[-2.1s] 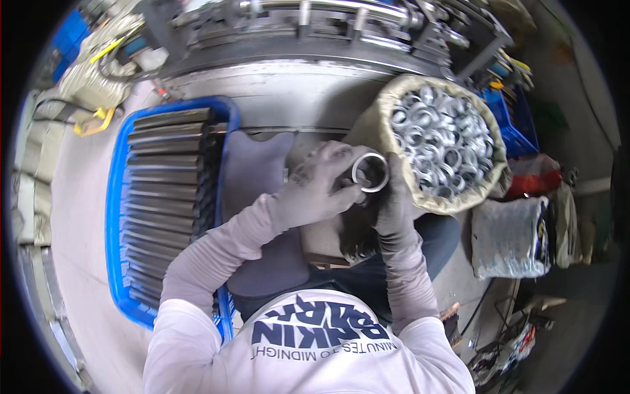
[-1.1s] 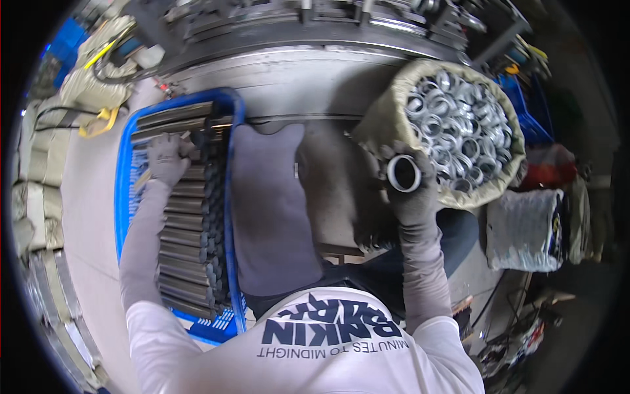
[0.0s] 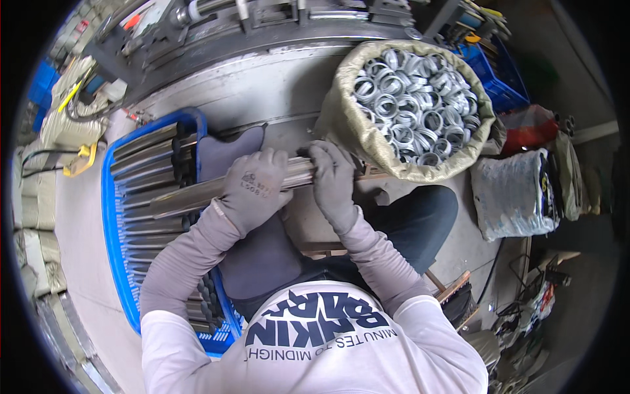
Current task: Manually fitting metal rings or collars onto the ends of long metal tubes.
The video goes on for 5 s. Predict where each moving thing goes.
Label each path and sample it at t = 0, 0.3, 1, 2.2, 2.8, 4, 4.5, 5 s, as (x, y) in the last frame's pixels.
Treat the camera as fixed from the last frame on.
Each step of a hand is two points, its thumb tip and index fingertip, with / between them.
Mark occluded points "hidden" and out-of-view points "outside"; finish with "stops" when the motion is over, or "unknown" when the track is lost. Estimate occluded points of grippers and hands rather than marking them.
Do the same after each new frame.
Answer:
shiny steel tube: (236, 187) (256, 148) (287, 171) (282, 181) (283, 178) (258, 102) outside outside
silver threaded ring: (315, 169) (394, 158) (198, 213) (188, 205) (191, 198) (151, 132) outside outside
silver threaded ring: hidden hidden hidden (366, 157) (372, 167) (358, 87) outside outside
left hand: (287, 190)/(282, 164) (285, 222)/(275, 177) (277, 186)/(275, 151) (281, 193)/(279, 162) (284, 192)/(281, 165) (251, 125)/(252, 85) outside (223, 64)/(232, 40)
right hand: (314, 150)/(306, 148) (361, 138)/(353, 129) (406, 144)/(408, 138) (363, 156)/(353, 144) (378, 147)/(358, 143) (399, 108)/(402, 87) (435, 114)/(415, 94) (416, 121)/(416, 101)

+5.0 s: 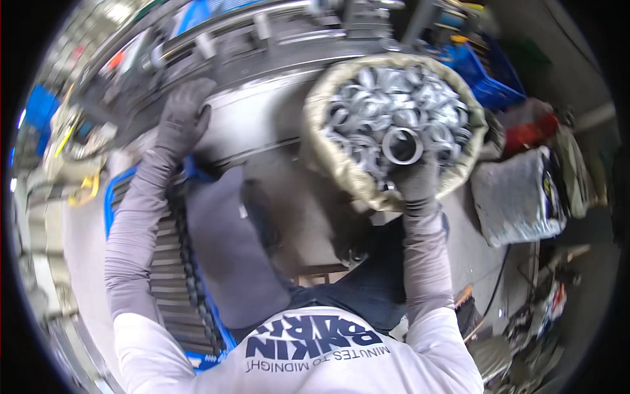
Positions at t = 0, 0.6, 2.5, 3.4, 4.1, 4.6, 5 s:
shiny steel tube: hidden (148, 193) (149, 164) (265, 214) (257, 209) (255, 211) (252, 207)
silver threaded ring: (402, 146) (344, 182) (263, 196) (176, 244) (172, 248) stops
silver threaded ring: hidden hidden hidden (357, 191) (342, 180) (340, 182) (335, 172)
left hand: (206, 101)/(212, 76) (158, 188)/(155, 172) (151, 174)/(149, 139) (272, 226)/(263, 205) (259, 226)/(252, 201) (261, 226)/(253, 201) (256, 222)/(248, 193)
right hand: (406, 147)/(406, 125) (365, 178)/(366, 149) (379, 139)/(400, 113) (359, 181)/(339, 173) (358, 159)/(351, 142) (343, 167)/(323, 167) (334, 160)/(331, 145)

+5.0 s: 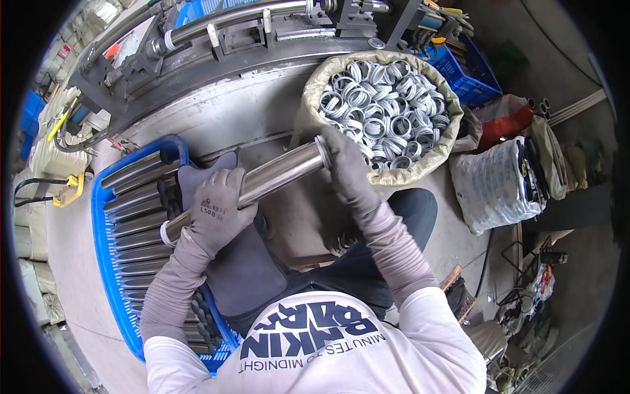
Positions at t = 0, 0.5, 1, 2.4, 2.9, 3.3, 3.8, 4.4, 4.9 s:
shiny steel tube: (246, 188) (246, 188) (250, 187) (242, 14) stops
shiny steel tube: hidden hidden hidden hidden (138, 198) (180, 201) (229, 208) (239, 193) (155, 109)
silver threaded ring: (167, 234) (168, 234) (166, 228) hidden hidden hidden (174, 39) stops
silver threaded ring: (323, 153) (322, 151) (325, 155) (313, 4) stops
silver threaded ring: hidden hidden (410, 120) (405, 139) (358, 154) (314, 164) (308, 183) (322, 172) (238, 178)
left hand: (251, 203)/(243, 174) (251, 200)/(242, 171) (251, 202)/(245, 171) (147, 148)/(145, 132) (148, 199)/(145, 186) (197, 200)/(193, 168) (271, 210)/(261, 188) (290, 229)/(287, 200) (185, 124)/(167, 83)
right hand: (325, 136)/(320, 125) (362, 90)/(377, 86) (413, 124)/(410, 100) (420, 128)/(399, 116) (373, 150)/(354, 128) (324, 139)/(295, 146) (306, 169)/(293, 168) (317, 159)/(307, 153) (368, 99)/(392, 70)

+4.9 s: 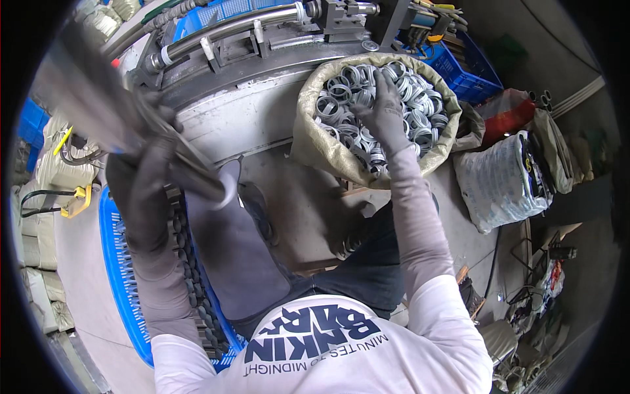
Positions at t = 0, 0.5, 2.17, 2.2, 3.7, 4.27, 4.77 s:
shiny steel tube: (143, 133) (249, 198) (239, 200) (233, 202) (211, 36) (214, 25) (222, 29)
silver threaded ring: (224, 191) (171, 241) (166, 247) (163, 249) (125, 83) (140, 51) (160, 59)
silver threaded ring: hidden (359, 132) (308, 160) (302, 162) (306, 13) (290, 15) (294, 10)
left hand: (173, 144)/(152, 107) (258, 209)/(249, 182) (248, 214)/(240, 186) (243, 215)/(236, 185) (226, 47)/(225, 17) (226, 28)/(232, 14) (219, 70)/(221, 41)
right hand: (357, 102)/(378, 69) (362, 154)/(361, 106) (314, 136)/(312, 129) (315, 133)/(317, 120) (372, 114)/(373, 109) (400, 118)/(376, 109) (395, 114)/(369, 104)

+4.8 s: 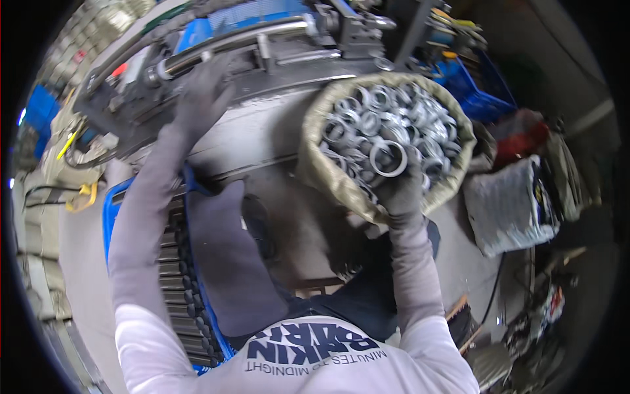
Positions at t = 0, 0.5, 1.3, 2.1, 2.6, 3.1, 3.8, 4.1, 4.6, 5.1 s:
shiny steel tube: hidden hidden (134, 202) (230, 244) (228, 246) (178, 204) (254, 230) (257, 233) (255, 235) (248, 234)
silver threaded ring: (388, 159) (396, 175) (297, 203) (294, 226) (292, 230) (303, 226) (174, 271) (174, 273) (174, 269) (171, 278)
silver threaded ring: hidden hidden hidden hidden hidden hidden (372, 169) (346, 205) (337, 213) (323, 202)
left hand: (228, 86)/(231, 55) (146, 233)/(137, 219) (148, 195)/(143, 186) (270, 243)/(256, 223) (268, 241)/(261, 218) (162, 203)/(159, 166) (261, 238)/(254, 210) (264, 241)/(257, 213) (267, 242)/(259, 218) (247, 247)/(240, 217)
right hand: (410, 148)/(384, 133) (399, 163)/(383, 146) (325, 180)/(301, 175) (309, 206)/(295, 201) (300, 200)/(288, 200) (331, 163)/(332, 147) (389, 163)/(368, 142) (346, 191)/(330, 182) (338, 194)/(321, 191) (361, 163)/(366, 147)

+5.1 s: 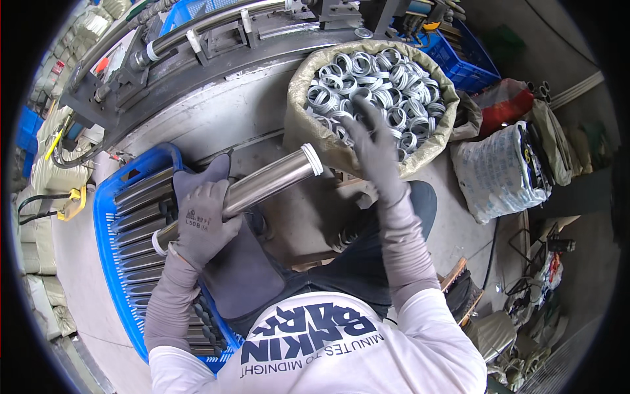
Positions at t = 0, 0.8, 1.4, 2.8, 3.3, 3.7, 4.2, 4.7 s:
shiny steel tube: (238, 197) (235, 198) (215, 8) (216, 21) stops
shiny steel tube: hidden hidden hidden (150, 185) (205, 210) (227, 209) (223, 209) (171, 165)
silver threaded ring: (159, 242) (157, 242) (136, 51) hidden hidden (154, 52) stops
silver threaded ring: (312, 160) (313, 164) outside (268, 2) hidden hidden hidden hidden
silver threaded ring: hidden hidden (369, 149) (325, 161) (298, 168) (301, 176) (294, 179) (293, 171)
left hand: (239, 217)/(230, 185) (235, 216)/(227, 183) (218, 19)/outside (164, 180)/(162, 167) (222, 209)/(215, 190) (257, 211)/(250, 191) (260, 209)/(256, 184) (167, 180)/(155, 144)
right hand: (348, 121)/(351, 106) (374, 124)/(369, 110) (388, 132)/(357, 128) (337, 147)/(317, 137) (304, 145)/(282, 151) (302, 162)/(286, 163) (298, 163)/(284, 161) (339, 132)/(341, 116)

